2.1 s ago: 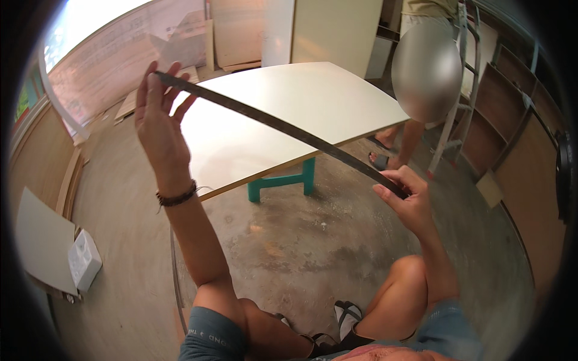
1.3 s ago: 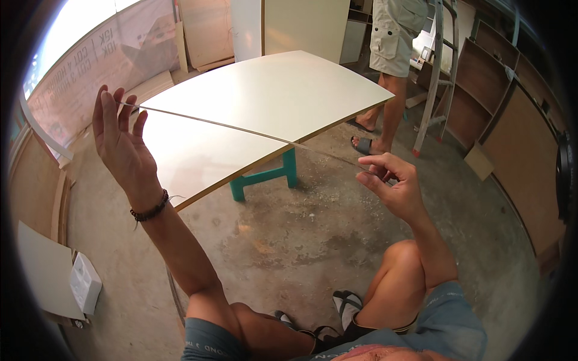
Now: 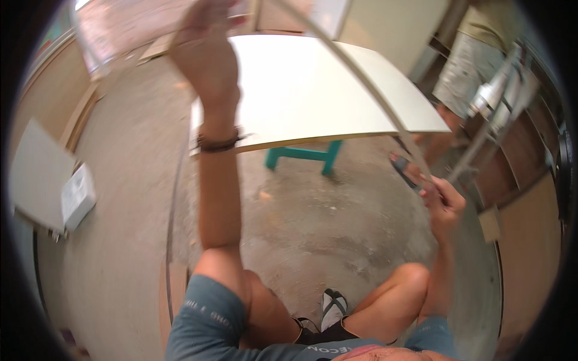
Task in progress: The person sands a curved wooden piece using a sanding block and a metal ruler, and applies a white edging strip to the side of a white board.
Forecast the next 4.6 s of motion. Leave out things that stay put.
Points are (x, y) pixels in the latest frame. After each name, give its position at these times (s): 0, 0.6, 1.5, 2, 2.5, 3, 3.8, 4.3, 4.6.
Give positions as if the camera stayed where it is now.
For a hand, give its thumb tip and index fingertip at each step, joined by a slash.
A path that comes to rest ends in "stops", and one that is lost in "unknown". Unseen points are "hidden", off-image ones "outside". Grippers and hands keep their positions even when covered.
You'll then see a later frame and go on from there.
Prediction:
white edging strip with brown back: (354, 70) (345, 82) (347, 66) (319, 144) (302, 195) (305, 185) (287, 155) (285, 143) (288, 143)
left hand: (212, 0)/outside (301, 9)/outside (346, 77)/(339, 84) (240, 170)/(234, 163) (215, 203)/(215, 195) (198, 194)/(194, 185) (192, 166)/(186, 157) stops
right hand: (429, 184)/(426, 178) (422, 182)/(417, 173) (441, 145)/(437, 130) (422, 168)/(419, 157) (398, 190)/(393, 181) (391, 187)/(386, 178) (392, 167)/(388, 154) (395, 157)/(389, 147) (396, 156)/(391, 145)

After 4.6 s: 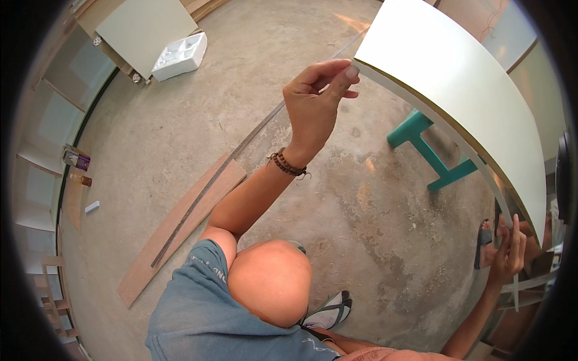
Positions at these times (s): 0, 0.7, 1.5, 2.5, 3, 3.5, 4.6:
white edging strip with brown back: (454, 133) (455, 129) (456, 126) (464, 141) (462, 145) (459, 154) (458, 141)
left hand: (352, 71)/(349, 62) (355, 70)/(352, 63) (355, 71)/(352, 60) (344, 75)/(337, 57) (343, 70)/(335, 54) (335, 72)/(336, 58) (349, 74)/(344, 63)

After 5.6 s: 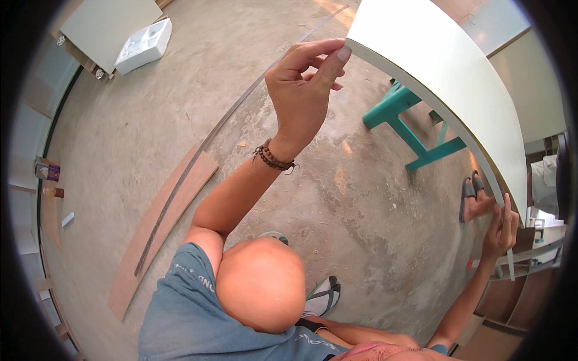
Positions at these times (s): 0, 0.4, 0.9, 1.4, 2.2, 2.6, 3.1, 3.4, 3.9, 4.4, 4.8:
white edging strip with brown back: (452, 122) (453, 119) (452, 118) (454, 118) (448, 112) (447, 110) (448, 108) (449, 110) (454, 119) (455, 125) (459, 132)
left hand: (344, 52)/(338, 41) (346, 53)/(342, 41) (350, 53)/(347, 43) (351, 49)/(343, 43) (342, 54)/(334, 40) (347, 51)/(339, 41) (354, 54)/(348, 46) (351, 46)/(344, 40) (351, 48)/(342, 33) (401, 90)/(418, 85) (406, 99)/(425, 93)
right hand: (500, 207)/(507, 194) (500, 207)/(507, 194) (500, 207)/(507, 193) (500, 207)/(506, 192) (500, 205)/(507, 190) (501, 202)/(507, 188) (503, 202)/(508, 188) (501, 202)/(507, 188) (500, 203)/(506, 187) (495, 197)/(503, 183) (493, 193)/(502, 180)

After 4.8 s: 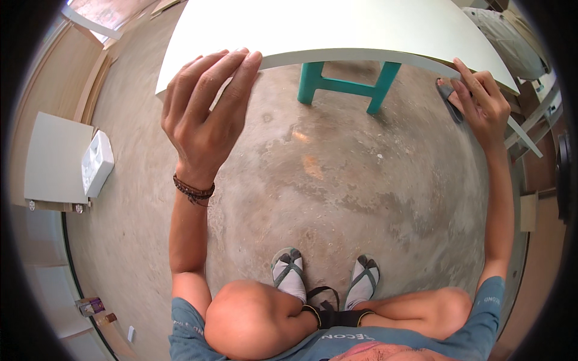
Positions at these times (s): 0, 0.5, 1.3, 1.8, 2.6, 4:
white edging strip with brown back: (352, 54) (372, 52) (357, 132) (366, 208) (417, 182) (406, 192)
left hand: (261, 78)/(263, 59) (290, 69)/(298, 55) (247, 94)/(244, 77) (251, 180)/(248, 165) (197, 138)/(200, 123) (138, 119)/(181, 101)
right hand: (455, 83)/(453, 62) (449, 78)/(447, 57) (484, 209)/(498, 187) (493, 219)/(504, 201) (478, 247)/(482, 236) (482, 253)/(483, 240)

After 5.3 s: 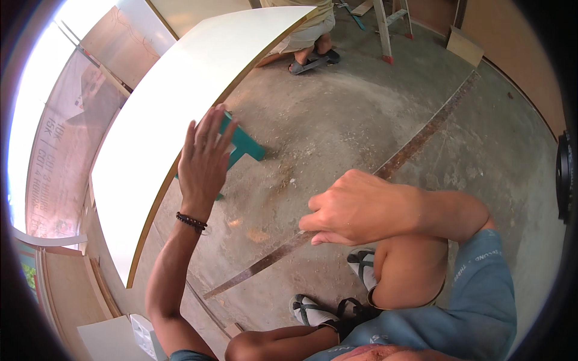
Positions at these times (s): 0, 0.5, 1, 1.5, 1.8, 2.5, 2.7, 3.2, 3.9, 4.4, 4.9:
white edging strip with brown back: (379, 176) (351, 156) (273, 237) (251, 250) (252, 254) (252, 260) (250, 265) (249, 267) (248, 271) (250, 278) (251, 276)
left hand: (224, 152)/(233, 119) (283, 250)/(272, 226) (238, 305)/(228, 292) (219, 316)/(212, 304) (216, 315)/(209, 302) (217, 322)/(210, 307) (217, 322)/(210, 309) (222, 325)/(213, 311) (223, 326)/(213, 311) (225, 324)/(216, 310) (228, 314)/(220, 299)
right hand: (319, 242)/(328, 227) (303, 228)/(303, 204) (261, 68)/(284, 29) (279, 53)/(305, 23) (295, 43)/(319, 16) (304, 35)/(325, 9) (303, 35)/(324, 8) (281, 59)/(288, 29) (255, 96)/(250, 70) (237, 108)/(231, 84) (230, 124)/(211, 105)

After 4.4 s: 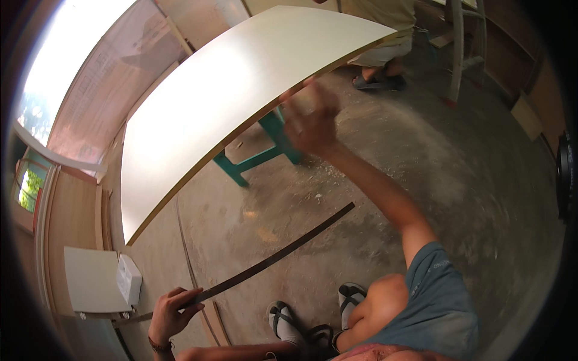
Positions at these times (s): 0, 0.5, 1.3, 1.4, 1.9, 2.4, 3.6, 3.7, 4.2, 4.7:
white edging strip with brown back: (242, 276) (244, 275) (234, 261) (228, 261) (242, 237) (261, 225) (305, 211) (306, 210) (309, 212) (305, 209)
left hand: (203, 306)/(201, 291) (210, 300)/(208, 284) (220, 275)/(221, 260) (219, 273)/(220, 258) (225, 251)/(223, 235) (211, 254)/(208, 249) (192, 183)/(204, 176) (192, 182)/(204, 175) (192, 181)/(202, 176) (177, 217)/(190, 221)
right hand: (288, 115)/(288, 90) (276, 128)/(262, 105) (240, 180)/(219, 187) (247, 195)/(233, 197) (262, 230)/(250, 224) (297, 208)/(285, 197) (314, 217)/(312, 205) (315, 216)/(313, 204) (318, 216)/(316, 205) (314, 211)/(309, 199)

